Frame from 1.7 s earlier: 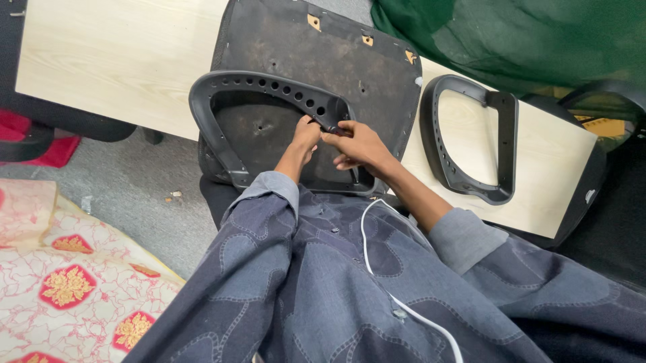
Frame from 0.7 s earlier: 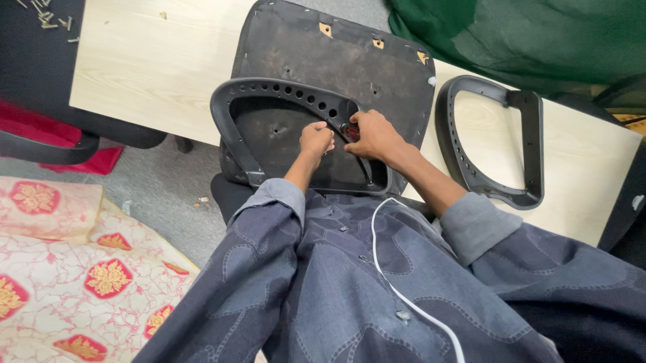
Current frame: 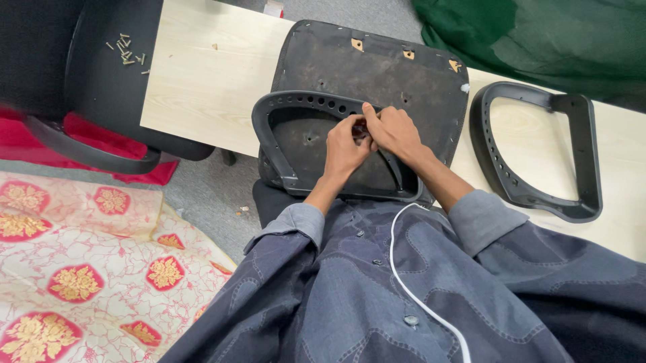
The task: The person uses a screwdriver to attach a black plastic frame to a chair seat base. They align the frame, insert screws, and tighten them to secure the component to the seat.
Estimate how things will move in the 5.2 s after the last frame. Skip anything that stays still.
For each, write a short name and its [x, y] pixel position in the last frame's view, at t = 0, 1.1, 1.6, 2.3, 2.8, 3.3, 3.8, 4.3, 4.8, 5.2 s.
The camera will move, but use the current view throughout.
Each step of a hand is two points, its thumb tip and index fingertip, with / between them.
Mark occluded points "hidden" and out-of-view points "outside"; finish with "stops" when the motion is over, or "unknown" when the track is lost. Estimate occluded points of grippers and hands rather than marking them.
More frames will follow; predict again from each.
black plastic armrest frame with holes: [329, 108] [341, 109] [348, 105] [339, 108] stops
screwdriver with dark red handle: [359, 129] [350, 139] [343, 128] [362, 130] [366, 129] [362, 125] [364, 127] [368, 128] [370, 131] [373, 135]
left hand: [370, 134]/[365, 118] [340, 131]/[348, 136] [351, 129]/[338, 122] [372, 128]/[358, 116] [367, 135]/[366, 118] [359, 132]/[358, 112] [364, 127]/[362, 121] [364, 133]/[364, 119] [371, 136]/[372, 118] [368, 143]/[380, 128]
right hand: [367, 104]/[374, 134] [380, 143]/[386, 136] [364, 142]/[366, 140] [370, 124]/[347, 127] [369, 131]/[355, 128] [375, 127]/[367, 126] [372, 128]/[365, 126] [367, 130]/[366, 128] [364, 131]/[361, 129] [367, 131]/[367, 129]

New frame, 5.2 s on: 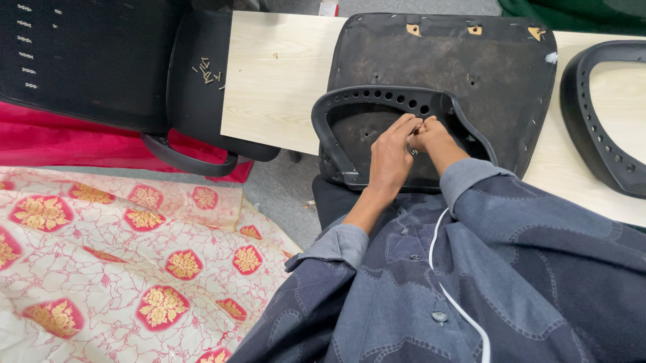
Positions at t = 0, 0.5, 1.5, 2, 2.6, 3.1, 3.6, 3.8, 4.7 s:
left hand: [406, 139]/[419, 121] [417, 135]/[417, 113] [417, 122]/[416, 115] [422, 137]/[416, 123] [407, 128]/[403, 121] [416, 133]/[413, 132] [409, 120]/[408, 123] [423, 128]/[418, 129] [403, 122]/[409, 127]

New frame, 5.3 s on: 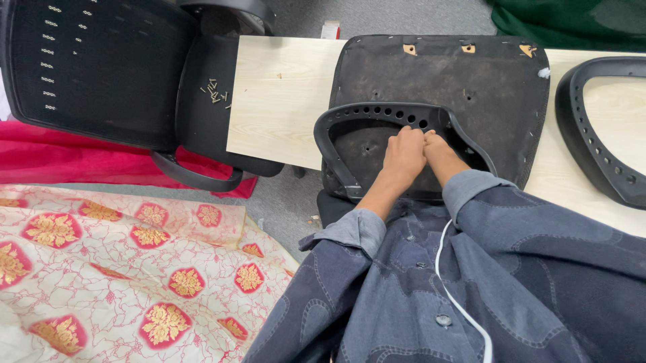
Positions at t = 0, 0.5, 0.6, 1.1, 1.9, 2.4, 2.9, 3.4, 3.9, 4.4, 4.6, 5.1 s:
black plastic armrest frame with holes: [391, 116] [391, 115] [390, 115] [392, 115] [387, 119] [381, 132] [378, 136] [381, 125] [388, 129] [390, 132] [390, 132] [380, 131]
screwdriver with dark red handle: [417, 138] [414, 136] [414, 136] [419, 137] [418, 136] [440, 143] [445, 152] [416, 147] [408, 152] [416, 140] [406, 135] [397, 142]
left hand: [423, 151]/[418, 144] [413, 131]/[407, 136] [412, 134]/[411, 138] [428, 141]/[418, 147] [423, 131]/[411, 126] [455, 143]/[421, 104] [453, 159]/[434, 118] [403, 137]/[396, 136] [399, 127]/[402, 132] [404, 126]/[396, 137] [406, 132]/[411, 137] [397, 131]/[404, 138]
right hand: [426, 125]/[421, 131] [428, 125]/[419, 131] [427, 125]/[418, 130] [427, 124]/[414, 130] [424, 123]/[419, 141] [429, 116]/[431, 141] [440, 139]/[439, 143] [409, 154]/[423, 146] [411, 143]/[408, 155] [411, 139]/[433, 143] [398, 139]/[415, 135] [396, 140]/[403, 153]

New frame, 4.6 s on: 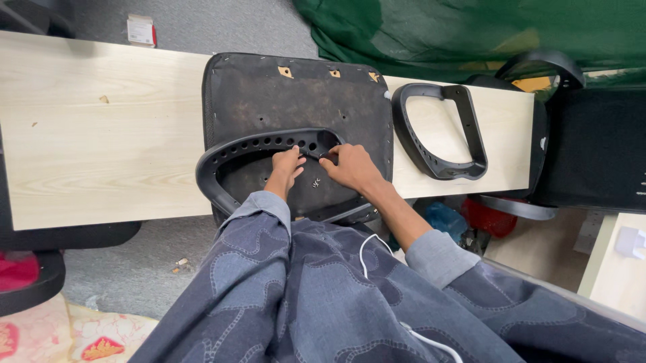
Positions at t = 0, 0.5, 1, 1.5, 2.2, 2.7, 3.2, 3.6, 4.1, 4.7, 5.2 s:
screwdriver with dark red handle: [327, 156] [321, 165] [318, 167] [322, 169] [323, 164] [326, 165] [325, 164] [327, 166] [320, 165] stops
right hand: [323, 162]/[332, 155] [319, 162]/[328, 176] [316, 174]/[329, 175] [326, 163]/[320, 175] [327, 160]/[330, 173] [325, 165]/[336, 180] [331, 164]/[337, 178] [328, 164]/[334, 175] [319, 168]/[329, 164] [326, 162]/[336, 177] [321, 168]/[332, 165]

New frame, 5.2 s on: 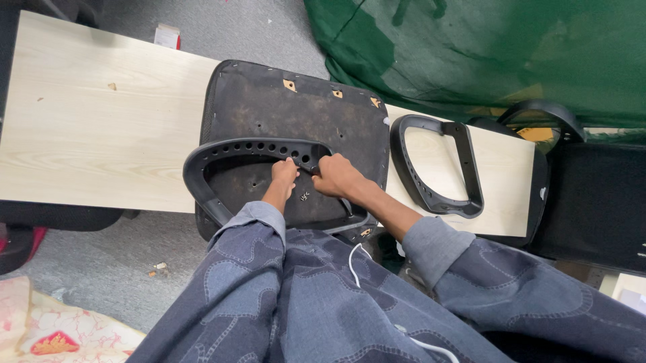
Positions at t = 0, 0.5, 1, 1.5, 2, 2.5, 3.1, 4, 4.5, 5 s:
right hand: [316, 177]/[327, 176] [323, 171]/[334, 185] [317, 173]/[330, 179] [330, 171]/[320, 179] [327, 184]/[333, 176] [321, 174]/[333, 188] [329, 164]/[325, 175] [310, 168]/[314, 177] [318, 162]/[306, 169] [318, 170]/[330, 170]

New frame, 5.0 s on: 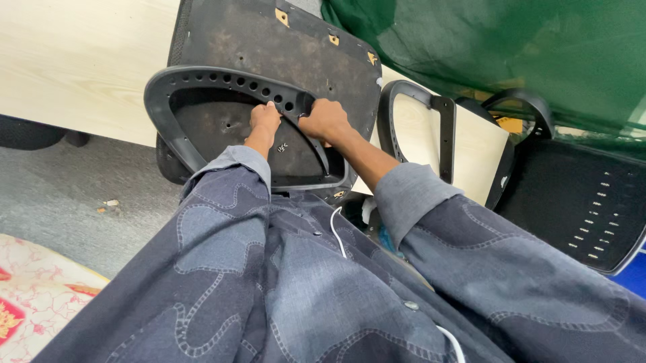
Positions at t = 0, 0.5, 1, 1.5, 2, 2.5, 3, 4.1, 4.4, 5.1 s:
screwdriver with dark red handle: [302, 118] [290, 115] [303, 113] [301, 121] [294, 122] [300, 122] [307, 118] [303, 121] [306, 121] [332, 134]
left hand: [271, 101]/[277, 113] [274, 100]/[280, 110] [271, 101]/[276, 112] [272, 99]/[280, 110] [272, 98]/[279, 108] [271, 99]/[278, 109] [288, 116]/[296, 117] [294, 111]/[294, 119] [286, 113]/[289, 121] [277, 149]/[280, 140]
right hand: [303, 119]/[316, 122] [295, 115]/[303, 124] [308, 105]/[306, 111] [302, 126]/[309, 120] [293, 123]/[303, 125] [302, 112]/[301, 118] [313, 113]/[309, 118] [300, 120]/[302, 126] [308, 111]/[306, 120] [334, 143]/[334, 152]

